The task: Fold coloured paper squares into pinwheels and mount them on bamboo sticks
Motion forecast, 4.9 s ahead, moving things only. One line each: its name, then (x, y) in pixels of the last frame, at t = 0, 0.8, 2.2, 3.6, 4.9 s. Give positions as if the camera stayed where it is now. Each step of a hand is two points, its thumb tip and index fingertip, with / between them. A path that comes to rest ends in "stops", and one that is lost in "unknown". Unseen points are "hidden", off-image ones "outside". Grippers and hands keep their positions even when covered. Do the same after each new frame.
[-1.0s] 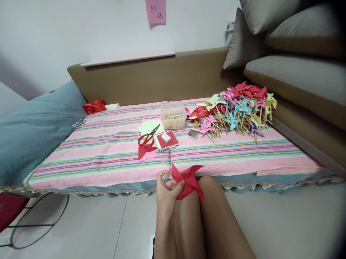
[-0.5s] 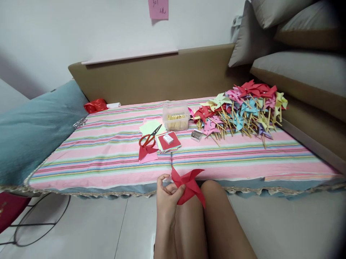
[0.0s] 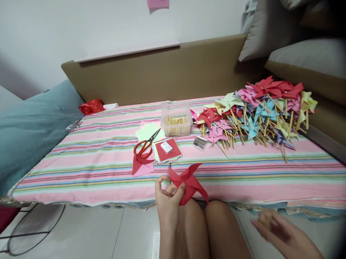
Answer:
red paper pinwheel: (187, 184) (197, 183) outside outside outside
left hand: (186, 182)/(168, 179) (193, 180)/(178, 177) outside/(161, 252) outside outside/(166, 253)
right hand: (245, 203)/(248, 207) (200, 139)/(198, 142) outside outside/(232, 251) outside/(229, 240)

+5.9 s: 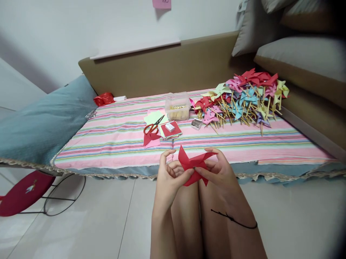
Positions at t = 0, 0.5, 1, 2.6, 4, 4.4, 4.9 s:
red paper pinwheel: (194, 165) (191, 166) (186, 159) (170, 135) (189, 182) (192, 180) (195, 175)
left hand: (193, 168)/(176, 152) (192, 165)/(176, 155) (187, 155)/(174, 151) (168, 129)/(159, 132) (186, 169)/(170, 151) (189, 168)/(174, 154) (191, 165)/(176, 154)
right hand: (197, 166)/(205, 151) (193, 165)/(200, 151) (189, 155)/(195, 146) unknown

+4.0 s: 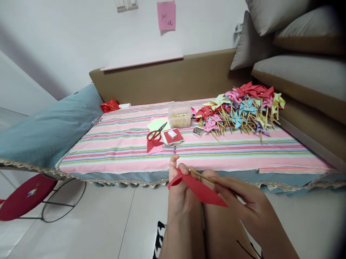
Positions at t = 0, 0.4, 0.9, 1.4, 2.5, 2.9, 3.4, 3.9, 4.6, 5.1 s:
red paper pinwheel: (194, 186) (196, 184) (199, 179) (199, 181) (195, 187) (194, 191) (192, 190) (190, 190) (182, 157) (185, 158)
left hand: (191, 173)/(176, 157) (194, 173)/(179, 160) (196, 170)/(181, 159) (196, 170)/(181, 159) (191, 173)/(178, 161) (190, 170)/(177, 162) (190, 176)/(176, 162) (187, 174)/(174, 162) (177, 158)/(164, 156) (180, 160)/(172, 153)
right hand: (218, 188)/(207, 178) (218, 185)/(208, 175) (222, 182)/(210, 172) (222, 184)/(211, 172) (230, 190)/(216, 179) (231, 191)/(215, 180) (229, 191)/(214, 180) (224, 188)/(212, 179) (208, 185)/(203, 184) (209, 184)/(205, 182)

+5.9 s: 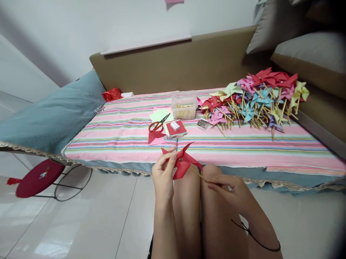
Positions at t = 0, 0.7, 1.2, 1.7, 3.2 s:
red paper pinwheel: (181, 160) (190, 151) (195, 144) (192, 147) (194, 143)
bamboo stick: (200, 176) (205, 170) (211, 169) (207, 171) (205, 163)
small metal pin: (181, 160) (189, 151) (195, 143) (191, 147) (194, 142)
left hand: (175, 154)/(177, 154) (176, 154)/(176, 151) (185, 155)/(186, 153) (189, 155)/(185, 154) (185, 151)/(182, 151)
right hand: (209, 184)/(203, 181) (213, 181)/(209, 179) (215, 177)/(210, 175) (212, 179)/(208, 177) (210, 171)/(206, 171)

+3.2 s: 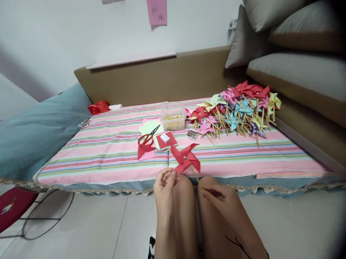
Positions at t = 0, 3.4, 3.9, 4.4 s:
red paper pinwheel: (185, 158) (280, 125) (272, 131) (275, 136)
bamboo stick: (198, 180) (296, 141) (283, 145) (286, 149)
right hand: (203, 190)/(199, 189) (303, 146)/(299, 148) (296, 153)/(294, 152) (285, 155)/(282, 156)

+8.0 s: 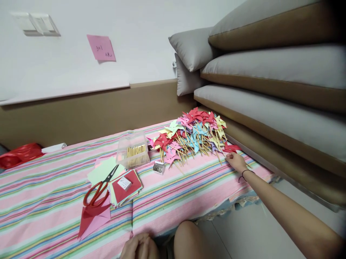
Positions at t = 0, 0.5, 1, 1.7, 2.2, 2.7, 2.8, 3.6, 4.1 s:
red paper square: (126, 186) (126, 186) (126, 186) (126, 186) (126, 190) (140, 172) (144, 169) (153, 160) (151, 162)
small white box: (124, 183) (124, 183) (124, 183) (125, 188) (125, 189) (125, 190) (126, 190) hidden hidden
right hand: (224, 156)/(226, 154) (221, 163)/(224, 166) (224, 160)/(228, 159) (144, 187)/(143, 186) (135, 186)/(136, 182) (147, 173)/(150, 172) (152, 170)/(155, 169) (160, 166)/(164, 162) (158, 167)/(161, 161)

